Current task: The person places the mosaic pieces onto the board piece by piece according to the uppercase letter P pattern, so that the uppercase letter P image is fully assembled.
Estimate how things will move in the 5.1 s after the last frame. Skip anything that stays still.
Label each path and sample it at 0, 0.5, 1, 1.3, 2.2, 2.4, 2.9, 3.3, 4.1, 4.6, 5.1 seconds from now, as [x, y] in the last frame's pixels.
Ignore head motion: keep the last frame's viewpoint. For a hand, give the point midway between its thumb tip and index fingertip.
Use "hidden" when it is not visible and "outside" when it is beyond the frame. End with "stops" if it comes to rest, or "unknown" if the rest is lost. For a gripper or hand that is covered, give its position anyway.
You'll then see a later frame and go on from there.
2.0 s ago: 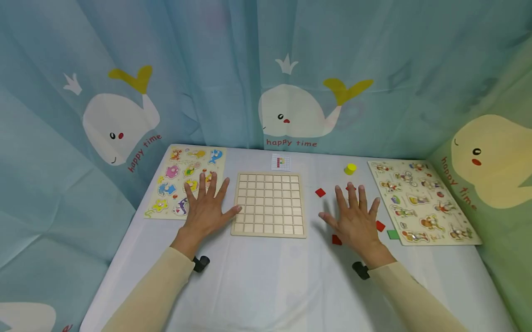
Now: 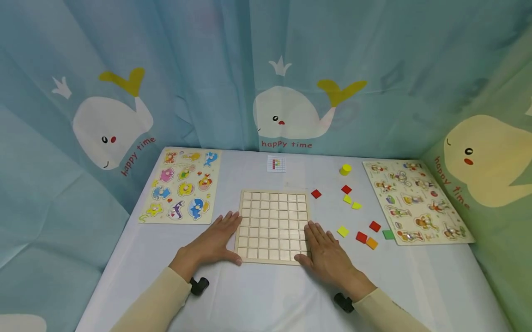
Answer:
yellow square tile: [347, 199] [347, 199] [347, 199] [347, 199] [347, 199] [347, 199] [347, 199] [347, 199] [347, 199] [335, 205] [333, 203]

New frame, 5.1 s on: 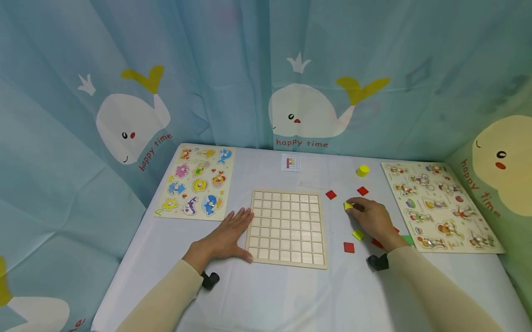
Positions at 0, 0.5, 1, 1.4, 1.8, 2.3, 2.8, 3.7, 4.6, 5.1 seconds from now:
yellow square tile: [348, 205] [348, 202] [339, 199] [330, 197] [314, 197] [301, 200] [297, 204] stops
right hand: [358, 207] [360, 202] [351, 199] [341, 197] [326, 197] [312, 201] [307, 204] stops

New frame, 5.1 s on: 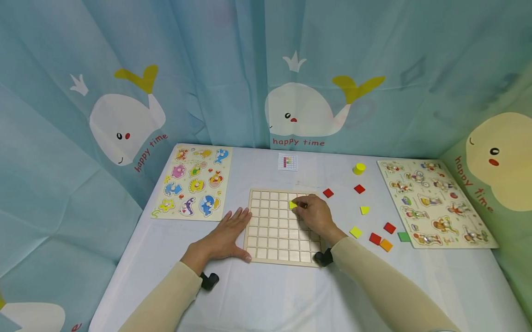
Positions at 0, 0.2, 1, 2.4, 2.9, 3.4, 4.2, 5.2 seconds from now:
orange square tile: [386, 244] [386, 244] [386, 244] [386, 244] [387, 244] [388, 244] [387, 238] [361, 214]
right hand: [304, 207] [304, 207] [312, 200] [404, 247] [402, 246] [403, 247] [404, 240] [376, 214]

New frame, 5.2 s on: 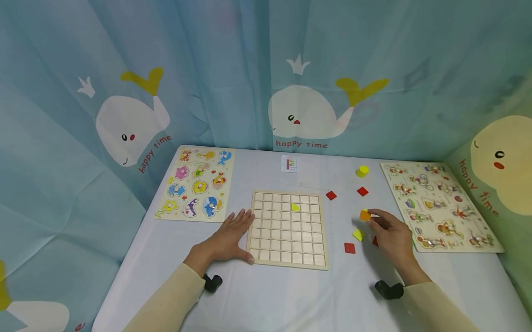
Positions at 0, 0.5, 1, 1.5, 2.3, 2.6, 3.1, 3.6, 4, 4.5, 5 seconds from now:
orange square tile: [365, 216] [345, 204] [322, 198] [309, 196] [289, 202] [288, 204] stops
right hand: [380, 217] [359, 205] [335, 199] [321, 196] [302, 203] [300, 205] [299, 206] [298, 207] [298, 206] [316, 195] [341, 192]

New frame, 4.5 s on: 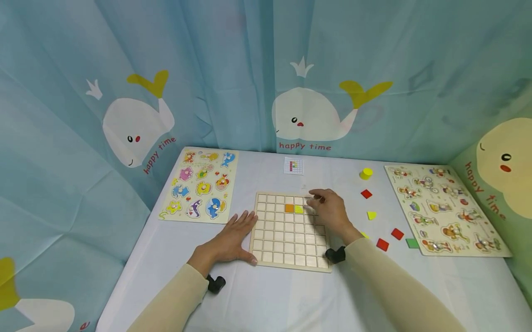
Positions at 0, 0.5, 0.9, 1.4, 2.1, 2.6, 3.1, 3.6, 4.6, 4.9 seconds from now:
red square tile: [334, 197] [334, 197] [334, 197] [334, 200] [335, 199] [339, 196] [338, 195] [326, 193] [295, 194] [290, 196]
right hand: [320, 197] [345, 194] [345, 199] [346, 200] [347, 200] [351, 197] [352, 195] [340, 193] [308, 196] [301, 198]

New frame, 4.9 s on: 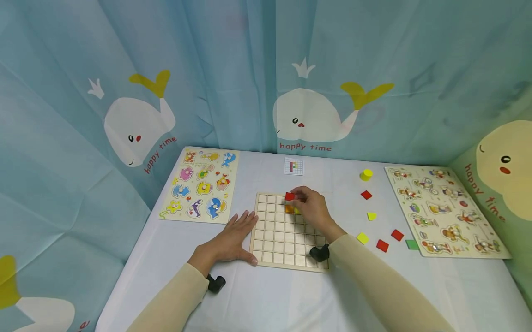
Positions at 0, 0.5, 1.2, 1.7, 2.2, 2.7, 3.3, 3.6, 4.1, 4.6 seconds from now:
red square tile: [290, 196] [285, 201] [281, 207] stops
right hand: [302, 198] [296, 202] [292, 208] [291, 209] [291, 209] [292, 208] [294, 203] [300, 200] [318, 195] [360, 202]

